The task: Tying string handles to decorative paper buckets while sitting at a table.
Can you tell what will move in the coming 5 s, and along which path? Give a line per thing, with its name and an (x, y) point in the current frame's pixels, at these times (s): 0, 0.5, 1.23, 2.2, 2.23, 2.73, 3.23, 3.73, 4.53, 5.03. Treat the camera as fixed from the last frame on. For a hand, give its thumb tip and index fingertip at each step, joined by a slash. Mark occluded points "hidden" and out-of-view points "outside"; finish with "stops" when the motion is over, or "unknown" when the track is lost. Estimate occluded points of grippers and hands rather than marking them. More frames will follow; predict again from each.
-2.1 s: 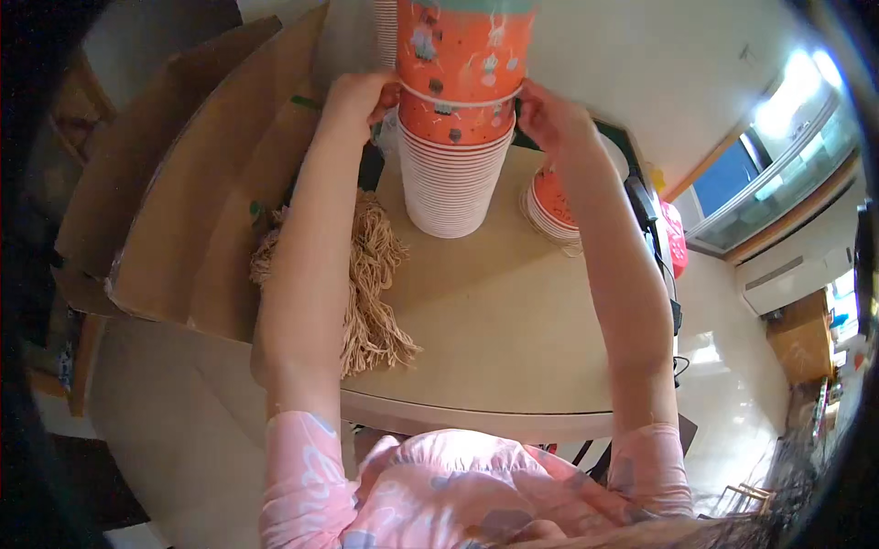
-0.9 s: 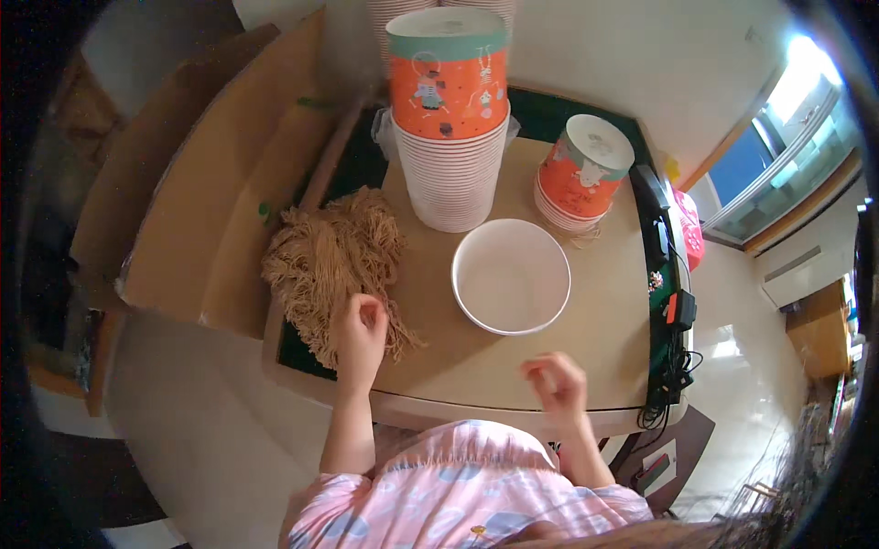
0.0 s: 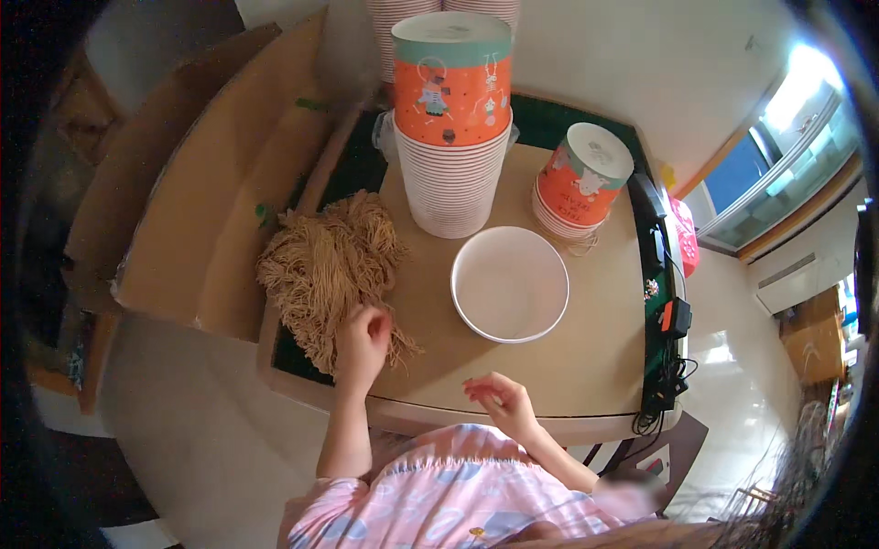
orange paper bucket: (510, 284) (510, 284) (510, 284) (493, 277) (493, 280) (498, 287) (506, 288) (485, 293) (516, 293) (496, 288)
piece of tan string: hidden (452, 378) (457, 400) (488, 385) (488, 385) (469, 395) (475, 382) (485, 379) (485, 376) (553, 363)
left hand: (389, 321)/(384, 322) (471, 410)/(469, 404) (438, 391)/(431, 389) (493, 311)/(497, 301) (491, 313)/(497, 300) (499, 324)/(515, 276) (466, 312)/(474, 299) (476, 298)/(479, 286) (472, 300)/(474, 282) (502, 297)/(500, 284)
right hand: (475, 394)/(465, 387) (501, 372)/(491, 379) (600, 351)/(599, 332) (530, 324)/(528, 321) (529, 322)/(527, 319) (530, 312)/(530, 304) (567, 271)/(564, 268) (556, 291)/(552, 286) (579, 248)/(578, 248) (620, 321)/(619, 313)

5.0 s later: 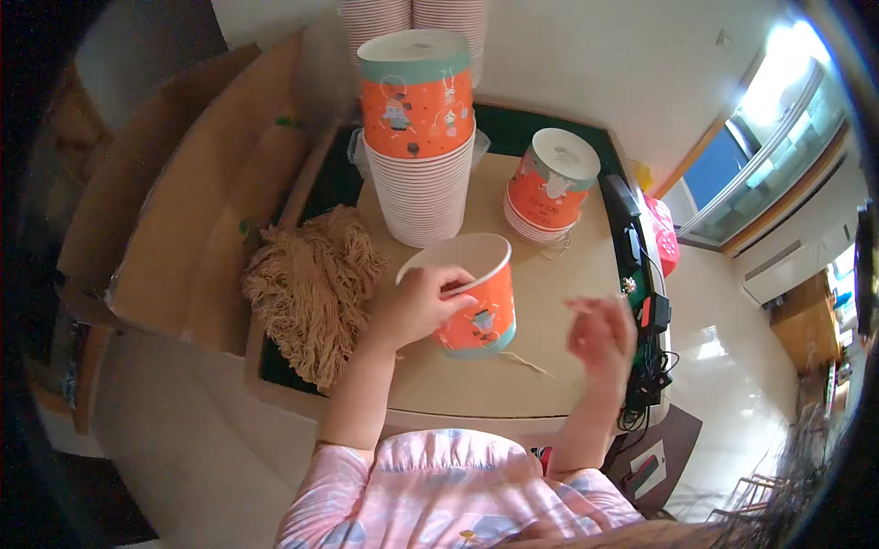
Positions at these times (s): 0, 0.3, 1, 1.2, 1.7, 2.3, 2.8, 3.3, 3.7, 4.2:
orange paper bucket: (463, 292) (474, 289) (469, 292) (467, 294) (454, 267) (460, 258) (455, 267) stops
piece of tan string: (523, 362) (520, 358) (529, 352) (516, 356) (538, 344) (494, 346) (518, 347) (527, 357) (527, 355) (529, 348)
left hand: (468, 301)/(466, 288) (468, 303)/(470, 293) (455, 295)/(461, 285) (469, 296)/(472, 286) (477, 289)/(478, 277) (492, 301)/(491, 290) (486, 311)/(492, 291) (483, 395)/(484, 387) (482, 367)/(469, 374) (480, 360)/(473, 361)
right hand: (587, 317)/(587, 308) (522, 281)/(521, 276) (526, 263)/(521, 259) (516, 269)/(510, 263) (483, 324)/(485, 318) (500, 316)/(503, 309) (495, 315)/(493, 314) (486, 390)/(483, 393) (488, 376)/(484, 380) (488, 362)/(490, 364)

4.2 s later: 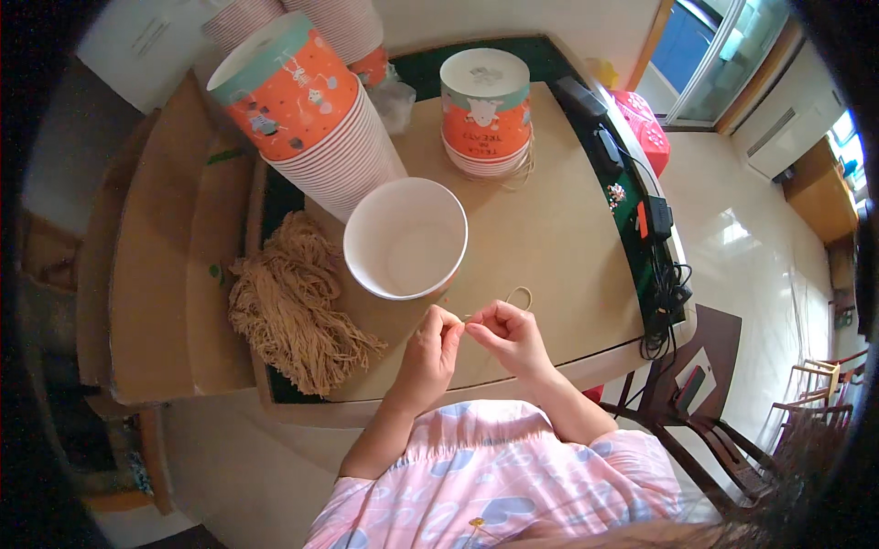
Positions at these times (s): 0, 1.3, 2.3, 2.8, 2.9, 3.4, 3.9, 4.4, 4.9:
piece of tan string: (511, 299) (480, 311) (487, 314) stops
left hand: (459, 327)/(453, 329) (450, 265)/(450, 262) outside outside outside outside outside outside outside
right hand: (471, 326)/(474, 326) (467, 265)/(466, 262) (459, 255)/(462, 248) (456, 257)/(459, 254) (458, 254)/(461, 252) (457, 262)/(458, 261) stops

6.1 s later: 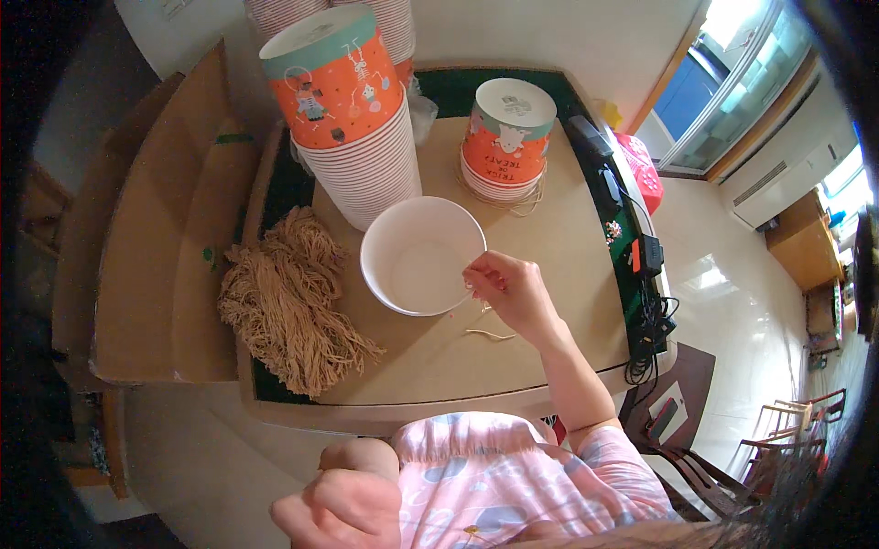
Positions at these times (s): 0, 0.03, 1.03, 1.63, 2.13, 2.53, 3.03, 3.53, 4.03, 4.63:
piece of tan string: (496, 327) (496, 327) (497, 327) (498, 327) (498, 327) (497, 326) (499, 327) (499, 325) (492, 319) (471, 301)
left hand: (267, 507)/(293, 532) (275, 508)/(295, 528) outside (342, 510)/(328, 502) outside outside outside (427, 424)/(430, 408) (504, 342)/(503, 324) (466, 305)/(463, 283)

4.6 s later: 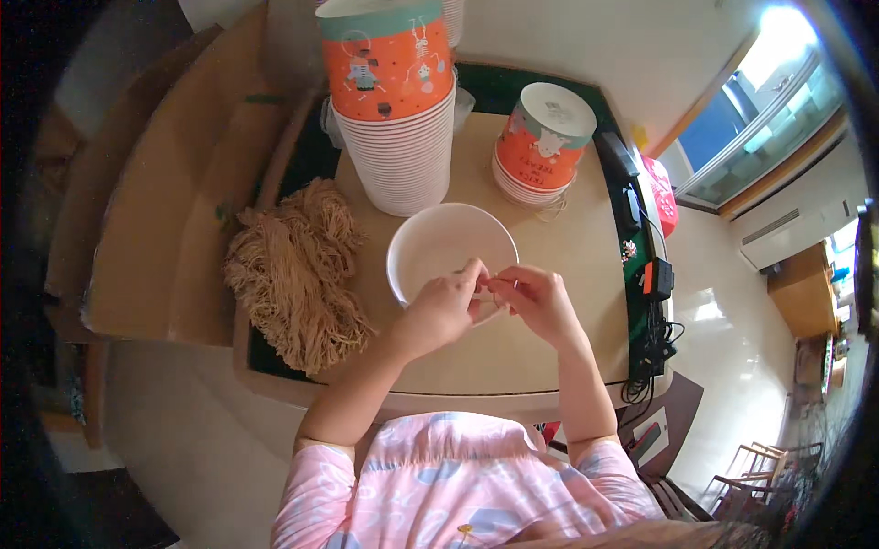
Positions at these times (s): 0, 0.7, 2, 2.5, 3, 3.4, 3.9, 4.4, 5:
orange paper bucket: (452, 264) (454, 266) (429, 279) (432, 280) (434, 281) (443, 286) (433, 289) (434, 302) (435, 291)
left hand: (482, 302)/(482, 280) (487, 308)/(490, 299) (468, 297)/(465, 275) (471, 295)/(474, 283) (465, 290)/(461, 289) (469, 295)/(465, 294) (468, 287)/(465, 282) (465, 285)/(456, 279) (467, 287)/(463, 285)
right hand: (497, 287)/(495, 285) (502, 281)/(498, 278) (482, 298)/(481, 293) (489, 297)/(492, 291) (485, 306)/(486, 295) (484, 304)/(486, 290) (483, 299)/(484, 294) (488, 299)/(490, 296) (490, 302)/(490, 300)

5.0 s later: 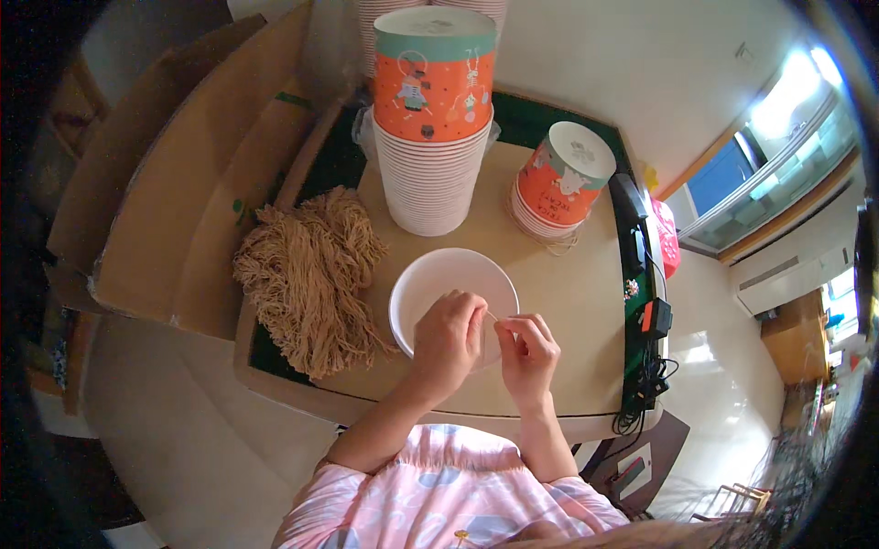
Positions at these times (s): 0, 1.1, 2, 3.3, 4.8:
orange paper bucket: (453, 310) (446, 310) (449, 312) (449, 285) (449, 291)
piece of tan string: (493, 317) (500, 311) (501, 318) hidden (433, 320)
left hand: (483, 310)/(480, 307) (482, 305)/(475, 300) (483, 304)/(481, 306) (475, 327)/(466, 323) (459, 328)/(463, 316)
right hand: (502, 326)/(503, 324) (506, 322)/(510, 318) (516, 332)/(520, 329) (532, 486)/(521, 471) (465, 369)/(472, 362)

